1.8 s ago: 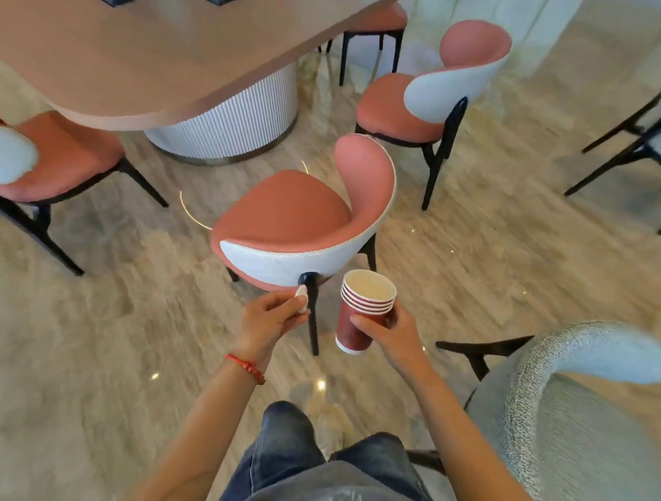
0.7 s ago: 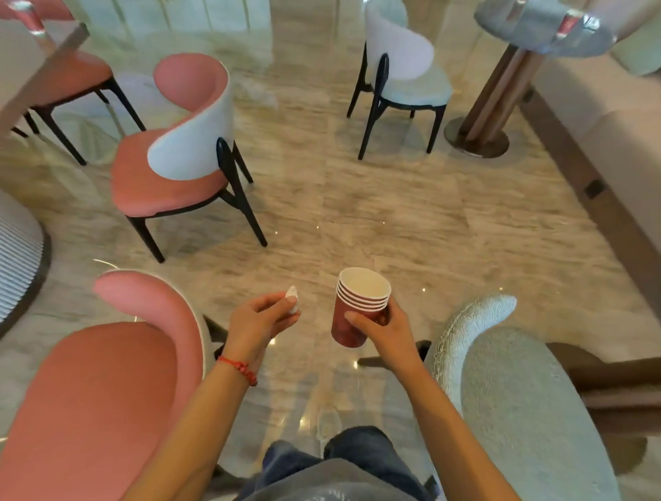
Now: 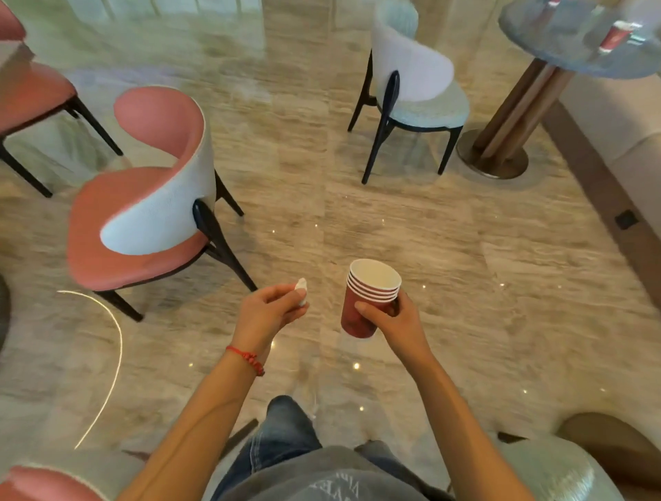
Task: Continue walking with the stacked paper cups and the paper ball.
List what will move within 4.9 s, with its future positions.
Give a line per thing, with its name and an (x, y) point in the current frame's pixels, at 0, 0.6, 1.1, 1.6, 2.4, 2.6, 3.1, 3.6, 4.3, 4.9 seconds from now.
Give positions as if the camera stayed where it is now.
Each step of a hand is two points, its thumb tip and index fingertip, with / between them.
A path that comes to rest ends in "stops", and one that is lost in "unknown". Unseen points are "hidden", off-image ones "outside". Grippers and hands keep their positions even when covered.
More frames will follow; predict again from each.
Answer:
stack of red paper cups: (369, 295) (381, 159) (394, 99) (403, 55) (487, 60) (510, 72) (580, 89) (652, 101) outside (647, 39)
small white paper ball: (302, 288) (330, 152) (357, 83) (372, 38) (466, 37) (493, 50) (568, 64) (636, 77) outside (614, 32)
left hand: (304, 292)/(305, 288) (332, 151)/(331, 151) (358, 83)/(357, 82) (374, 38)/(374, 37) (466, 39)/(468, 36) (494, 49)/(495, 50) (568, 66)/(570, 64) (636, 78)/(638, 78) outside (615, 33)/(615, 31)
right hand: (356, 308)/(372, 279) (371, 167)/(384, 148) (386, 105)/(397, 90) (394, 58)/(407, 50) (477, 60)/(490, 59) (500, 71)/(513, 71) (570, 88)/(583, 88) (643, 96)/(654, 104) outside (639, 43)/(650, 35)

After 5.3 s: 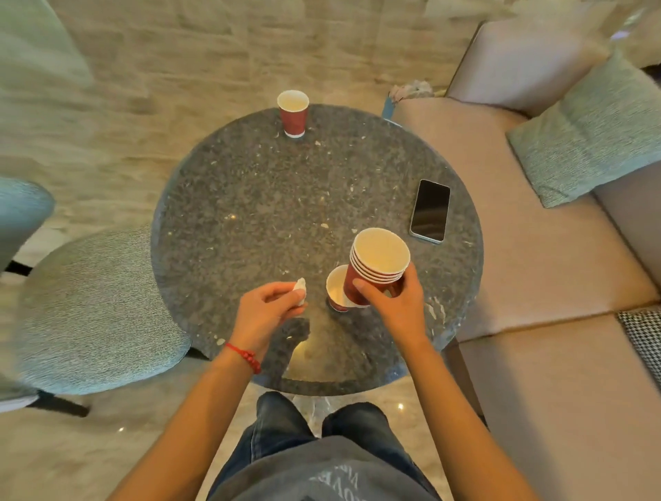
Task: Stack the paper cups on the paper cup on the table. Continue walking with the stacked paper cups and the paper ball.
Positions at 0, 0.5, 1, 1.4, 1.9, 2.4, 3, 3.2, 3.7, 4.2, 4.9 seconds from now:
stack of red paper cups: (376, 264) (351, 275) (347, 284) (280, 320) outside outside outside outside outside outside outside
small white paper ball: (299, 288) (290, 293) (279, 310) (228, 371) outside outside outside outside hidden outside outside
red paper cup: (340, 289) (324, 312) (308, 336) (293, 357) outside outside outside outside outside outside outside
left hand: (302, 290)/(303, 285) (291, 293)/(291, 288) (281, 311)/(280, 305) (231, 370)/(228, 365) outside outside outside outside unknown
right hand: (355, 285)/(382, 254) (334, 302)/(355, 261) (332, 309)/(351, 270) (282, 356)/(279, 311) outside outside outside outside outside outside outside

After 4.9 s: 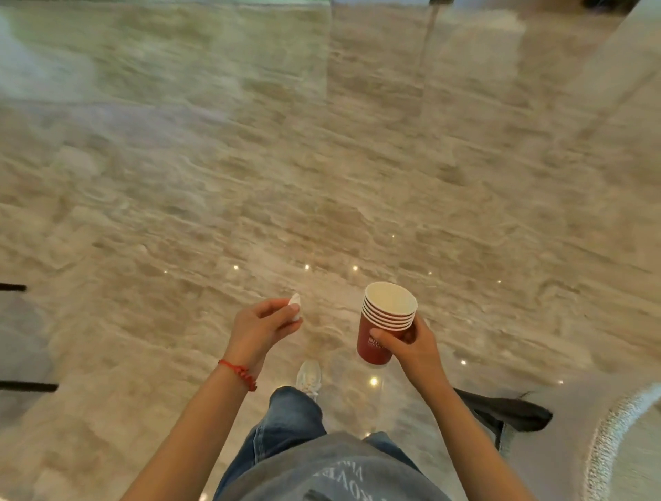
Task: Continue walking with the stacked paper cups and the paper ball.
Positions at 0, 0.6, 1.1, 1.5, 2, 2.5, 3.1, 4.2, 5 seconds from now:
stack of red paper cups: (387, 313) (435, 193) (498, 138) (553, 136) (609, 152) outside outside outside outside
small white paper ball: (295, 303) (352, 175) (447, 109) (512, 96) (580, 110) outside outside outside outside
red paper cup: (374, 349) (420, 215) (480, 154) (525, 142) (577, 150) outside outside outside outside
left hand: (296, 307)/(297, 302) (353, 177)/(354, 175) (448, 109)/(446, 110) (514, 96)/(515, 97) (581, 112)/(584, 111) outside outside outside outside
right hand: (371, 335)/(388, 303) (418, 206)/(435, 187) (482, 143)/(501, 134) (533, 133)/(551, 136) (587, 148)/(610, 151) outside outside outside outside

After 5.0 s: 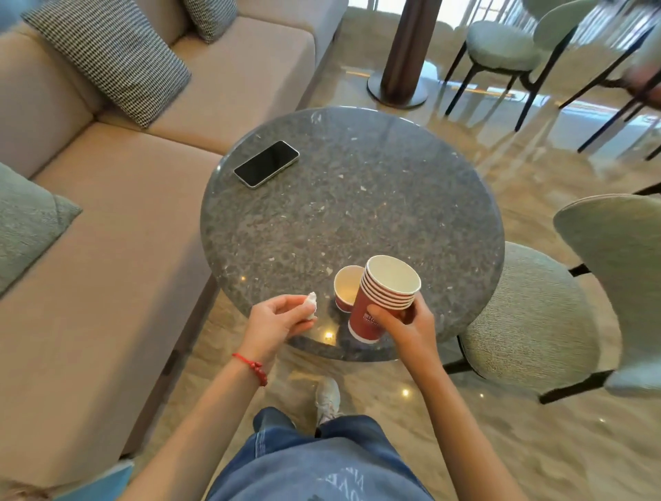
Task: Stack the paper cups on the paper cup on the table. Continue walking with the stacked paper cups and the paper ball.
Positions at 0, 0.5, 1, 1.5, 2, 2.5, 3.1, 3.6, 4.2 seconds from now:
stack of red paper cups: (386, 291) (371, 256) (358, 283) (368, 284) (445, 367) outside outside outside outside
small white paper ball: (311, 304) (314, 279) (307, 270) (311, 271) (394, 304) (533, 483) outside outside outside
red paper cup: (367, 323) (359, 285) hidden hidden hidden hidden hidden hidden hidden
red paper cup: (349, 288) (349, 288) (348, 298) (347, 308) (405, 371) outside outside outside outside
left hand: (315, 301)/(315, 298) (316, 279)/(317, 274) (310, 268)/(309, 265) (312, 271)/(313, 266) (397, 305)/(399, 303) (537, 490)/(536, 486) outside outside outside
right hand: (367, 311)/(386, 283) (352, 278)/(375, 247) (337, 310)/(364, 268) (341, 301)/(372, 277) (410, 366)/(442, 362) outside outside outside outside

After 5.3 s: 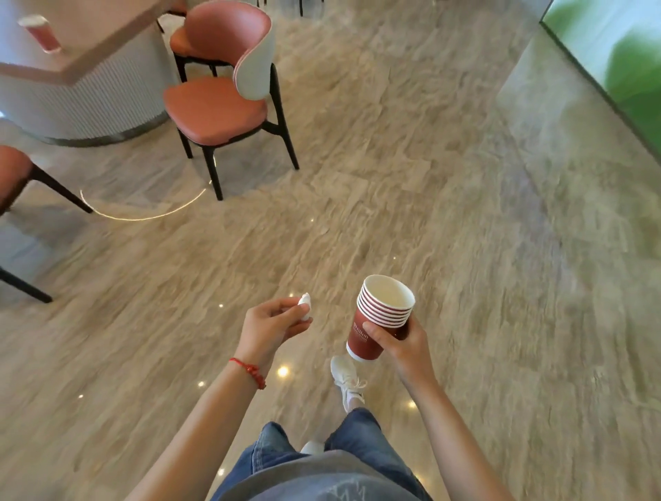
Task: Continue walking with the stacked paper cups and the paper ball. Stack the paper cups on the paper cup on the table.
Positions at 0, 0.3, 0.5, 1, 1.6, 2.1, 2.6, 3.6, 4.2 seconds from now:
stack of red paper cups: (383, 308) (345, 226) (311, 202) (235, 185) (156, 104) (122, 43) (81, 22) (25, 2) (48, 35)
small white paper ball: (305, 304) (281, 243) (256, 232) (191, 213) (99, 112) (82, 53) (44, 33) (11, 25) (7, 28)
red paper cup: (364, 345) (340, 262) (315, 236) (246, 212) (160, 129) (128, 61) (86, 39) (32, 15) hidden
left hand: (307, 305)/(307, 304) (283, 242)/(284, 241) (258, 231)/(259, 230) (194, 211)/(192, 211) (102, 112)/(101, 110) (84, 53)/(83, 50) (46, 31)/(46, 30) (12, 23)/(12, 24) (7, 26)/(7, 27)
right hand: (363, 326)/(376, 303) (333, 249)/(339, 228) (305, 227)/(305, 205) (237, 208)/(233, 188) (151, 119)/(155, 108) (122, 57)/(119, 42) (81, 37)/(78, 22) (25, 14)/(27, 3) (42, 41)/(51, 37)

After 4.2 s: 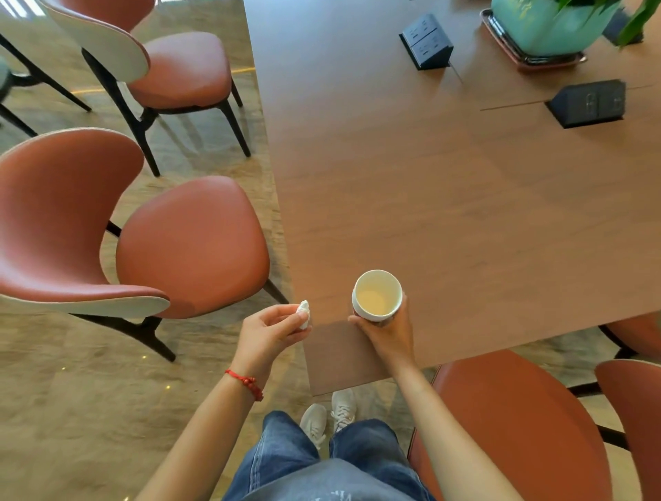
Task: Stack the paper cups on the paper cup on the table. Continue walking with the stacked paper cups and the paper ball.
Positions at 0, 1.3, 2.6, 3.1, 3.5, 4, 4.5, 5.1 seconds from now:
stack of red paper cups: (377, 295) outside hidden hidden hidden hidden hidden hidden
small white paper ball: (304, 313) (422, 428) outside hidden hidden hidden hidden hidden
left hand: (307, 312)/(308, 308) (427, 430)/(426, 431) outside unknown
right hand: (348, 319)/(383, 285) outside/(496, 495) outside unknown

